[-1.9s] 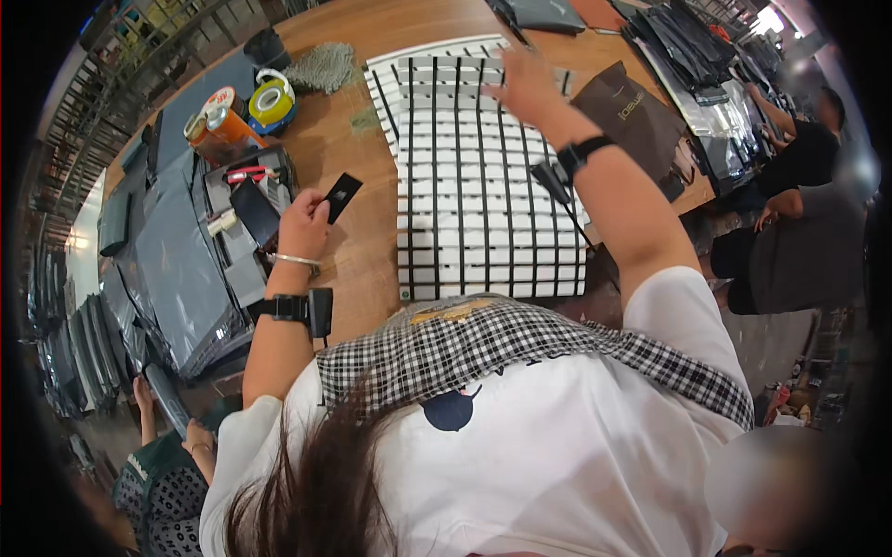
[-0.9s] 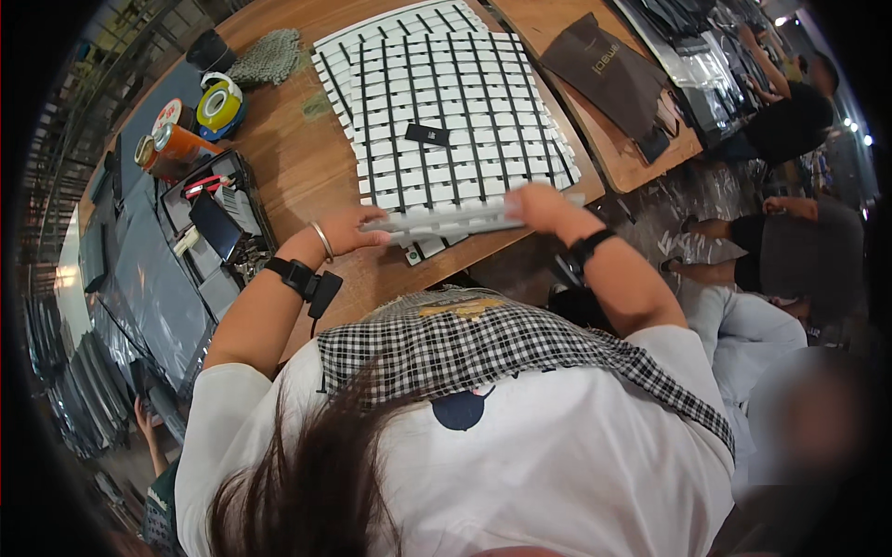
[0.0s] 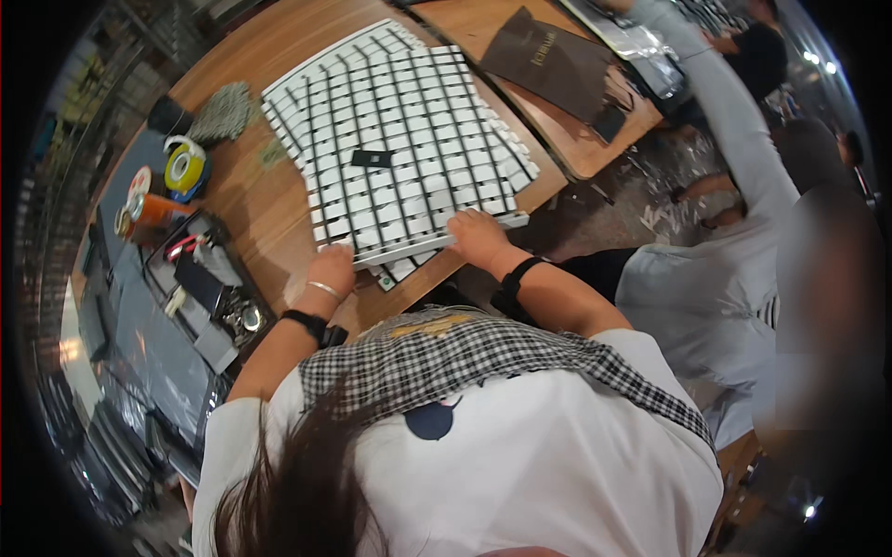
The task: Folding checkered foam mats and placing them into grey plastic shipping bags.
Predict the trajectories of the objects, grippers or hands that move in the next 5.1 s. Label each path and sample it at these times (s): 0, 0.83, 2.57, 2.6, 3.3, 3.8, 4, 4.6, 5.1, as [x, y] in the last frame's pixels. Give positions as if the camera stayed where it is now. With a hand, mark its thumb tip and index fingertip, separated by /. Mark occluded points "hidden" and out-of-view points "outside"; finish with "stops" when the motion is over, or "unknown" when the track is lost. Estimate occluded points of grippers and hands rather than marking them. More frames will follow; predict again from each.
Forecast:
white slatted mat with black stripes: [407, 153] [384, 153] [393, 155] [391, 157] [386, 158] [381, 140] [384, 133] [383, 150] [369, 187]
left hand: [349, 270]/[345, 260] [114, 135]/[112, 138] [367, 267]/[369, 251] [367, 267]/[367, 250] [361, 257]/[359, 236] [353, 203]/[342, 181] [344, 170]/[334, 163] [348, 216]/[337, 184] [361, 231]/[337, 201]
right hand: [451, 248]/[454, 230] [454, 235]/[451, 223] [453, 253]/[453, 224] [455, 250]/[455, 223] [442, 222]/[446, 198] [412, 157]/[419, 138] [413, 172]/[414, 139] [429, 179]/[420, 146] [406, 191]/[399, 154]

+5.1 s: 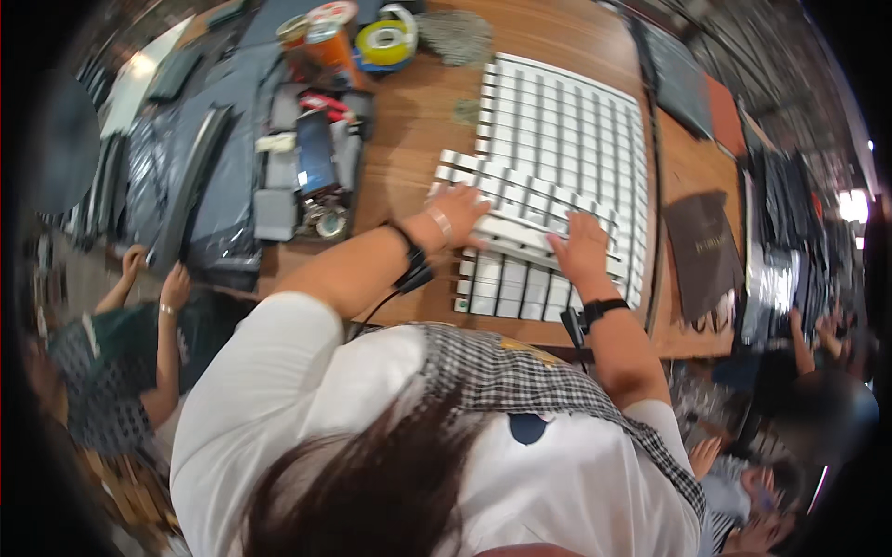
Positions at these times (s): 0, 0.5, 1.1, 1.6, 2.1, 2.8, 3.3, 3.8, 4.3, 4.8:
white slatted mat with black stripes: [519, 220] [521, 213] [513, 256] [514, 268] [517, 276] [522, 278] [518, 281] [515, 276] [523, 284] [531, 278]
grey plastic shipping bag: [216, 160] [216, 160] [203, 152] [375, 98] [572, 172] [589, 175] [533, 168] [533, 161] [579, 192] [576, 205]
left hand: [483, 247]/[485, 204] [254, 186]/[254, 189] [224, 186]/[221, 185] [304, 2]/outside [495, 173]/[501, 174] [498, 153]/[497, 145] [430, 193]/[426, 184] [517, 217]/[526, 205] [523, 246]/[534, 245] [452, 262]/[469, 231]
right hand: [539, 250]/[560, 218] [554, 256]/[563, 217] [541, 289]/[542, 255] [538, 284]/[538, 258] [528, 296]/[535, 267] [530, 298]/[537, 269] [531, 299]/[537, 272] [531, 295]/[537, 270] [526, 300]/[534, 273] [536, 290]/[537, 266]

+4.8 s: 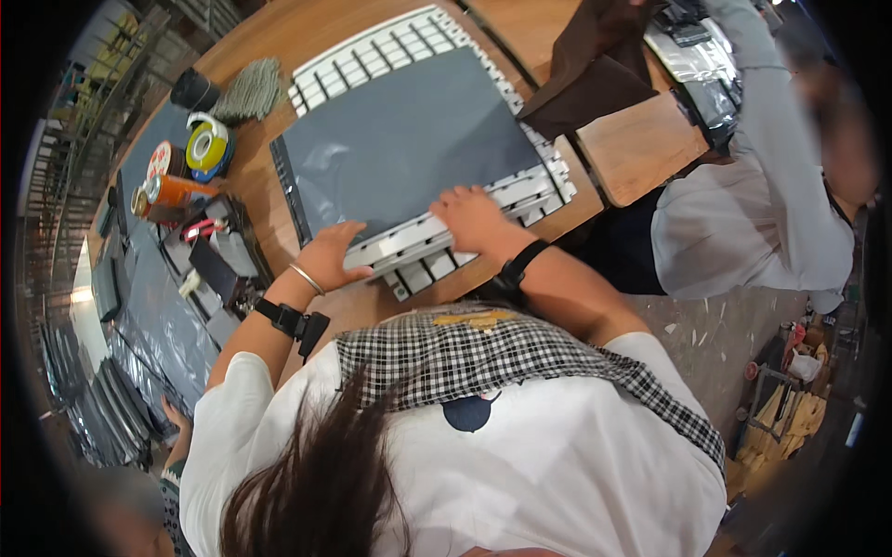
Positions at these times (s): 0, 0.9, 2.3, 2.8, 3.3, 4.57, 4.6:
white slatted mat with black stripes: [443, 227] [432, 194] hidden hidden hidden hidden hidden
grey plastic shipping bag: [397, 146] [392, 136] [411, 150] [449, 199] [439, 201] [451, 206] [450, 208]
left hand: [364, 266]/[360, 232] [358, 247]/[361, 196] [354, 221]/[349, 169] [370, 273]/[372, 221] [358, 232]/[342, 193] [353, 271]/[334, 234] [354, 270]/[334, 234]
right hand: [458, 232]/[442, 212] [434, 214]/[414, 176] [428, 180]/[409, 150] [449, 251]/[433, 209] [437, 229]/[415, 170] [451, 238]/[440, 194] [454, 239]/[440, 195]

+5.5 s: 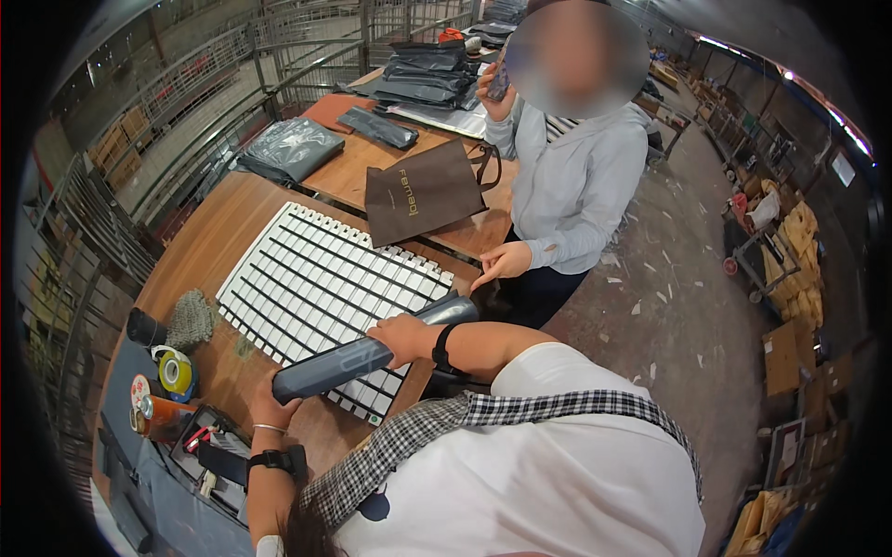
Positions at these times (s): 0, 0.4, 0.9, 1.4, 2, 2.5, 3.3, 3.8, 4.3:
grey plastic shipping bag: [374, 351] [378, 359] [374, 362] [374, 361] [373, 361] [352, 378] [220, 396] [179, 544] [229, 553]
white slatted mat with black stripes: [334, 299] [334, 299] [334, 299] [334, 299] [334, 299] [334, 299] [334, 299] [334, 299] [321, 312]
left hand: [296, 401]/[276, 371] [307, 412]/[285, 382] [233, 442]/[212, 427] [225, 540]/[211, 543] [241, 535]/[224, 537] [247, 454]/[213, 435] [265, 484]/[226, 469] [219, 538]/[200, 532] outside
right hand: [394, 366]/[371, 337] [403, 370]/[380, 343] [400, 368]/[379, 338] [402, 368]/[382, 340] [403, 368]/[381, 338] [389, 380]/[361, 352] [334, 388]/[305, 371] [402, 369]/[375, 351] [400, 372]/[380, 360]

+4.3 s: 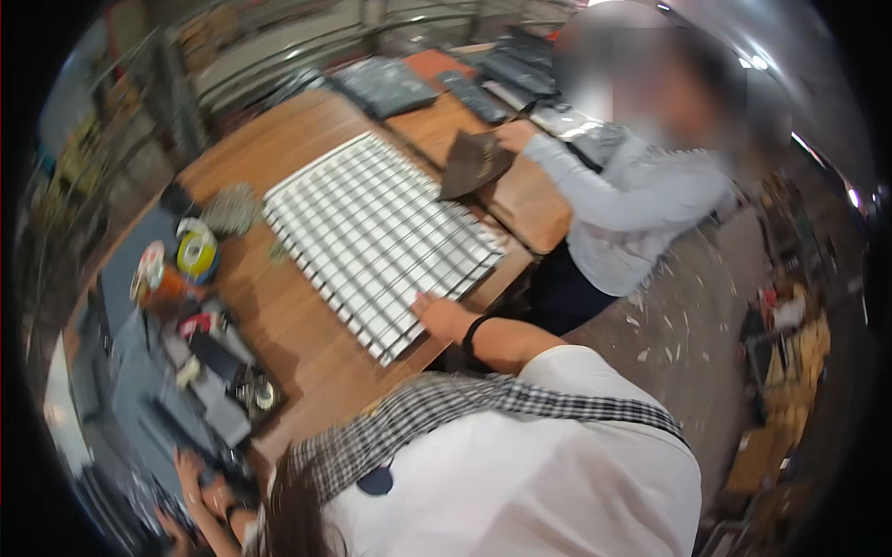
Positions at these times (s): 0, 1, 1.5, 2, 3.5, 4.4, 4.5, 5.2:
grey plastic shipping bag: [181, 434] [166, 417] hidden hidden hidden hidden hidden hidden
white slatted mat with black stripes: [379, 240] [392, 234] [391, 230] [392, 229] [390, 227] [384, 227] [383, 228] [339, 222]
left hand: [196, 456]/[185, 442] [219, 394]/[217, 392] [210, 396]/[208, 395] [190, 375]/[190, 376] [363, 346]/[376, 316] [359, 346]/[356, 329] [359, 346]/[355, 328] [363, 342]/[365, 323]
right hand: [433, 324]/[418, 305] [435, 314]/[435, 305] [433, 313]/[432, 307] [430, 314]/[437, 308] [547, 162]/[553, 132] [428, 310]/[429, 298] [427, 310]/[428, 297] [451, 273]/[444, 263]

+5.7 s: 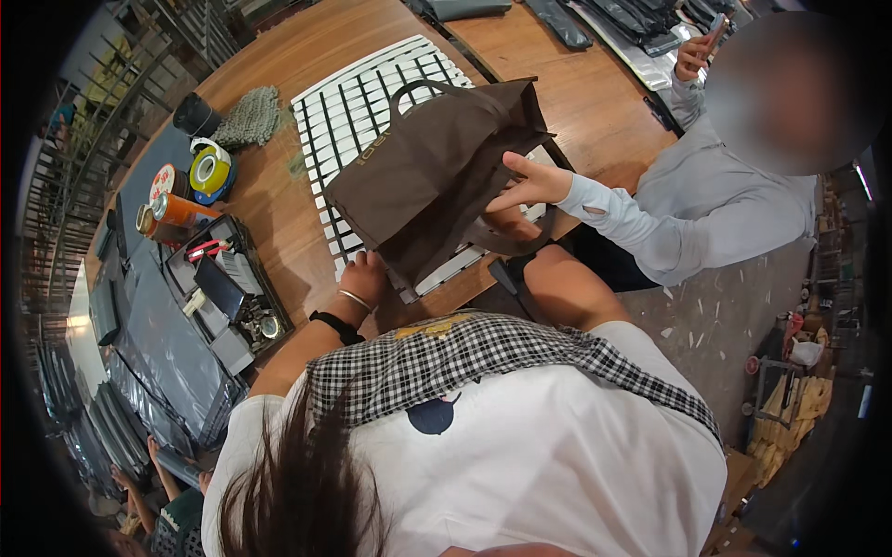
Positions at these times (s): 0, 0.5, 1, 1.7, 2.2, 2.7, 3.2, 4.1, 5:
white slatted mat with black stripes: [355, 146] [350, 135] [395, 163] [405, 155] [405, 161] [400, 146] [393, 137] [412, 179] [396, 144]
brown tote bag: [432, 174] [432, 162] [494, 88] [574, 95] [586, 82] stops
left hand: [377, 274]/[375, 265] [371, 278]/[368, 272] [371, 273]/[373, 254] [370, 272]/[375, 253] [364, 269]/[366, 249] [368, 252]/[361, 225] [367, 220]/[349, 202] [400, 269]/[383, 239] [365, 205]/[352, 173]
right hand: [469, 191]/[462, 177] [508, 121]/[502, 105] [566, 52]/[563, 42] [622, 117]/[633, 117] [505, 202]/[514, 172] [435, 215]/[433, 180] [426, 203]/[435, 174] [442, 231]/[442, 200] [429, 179]/[418, 141]

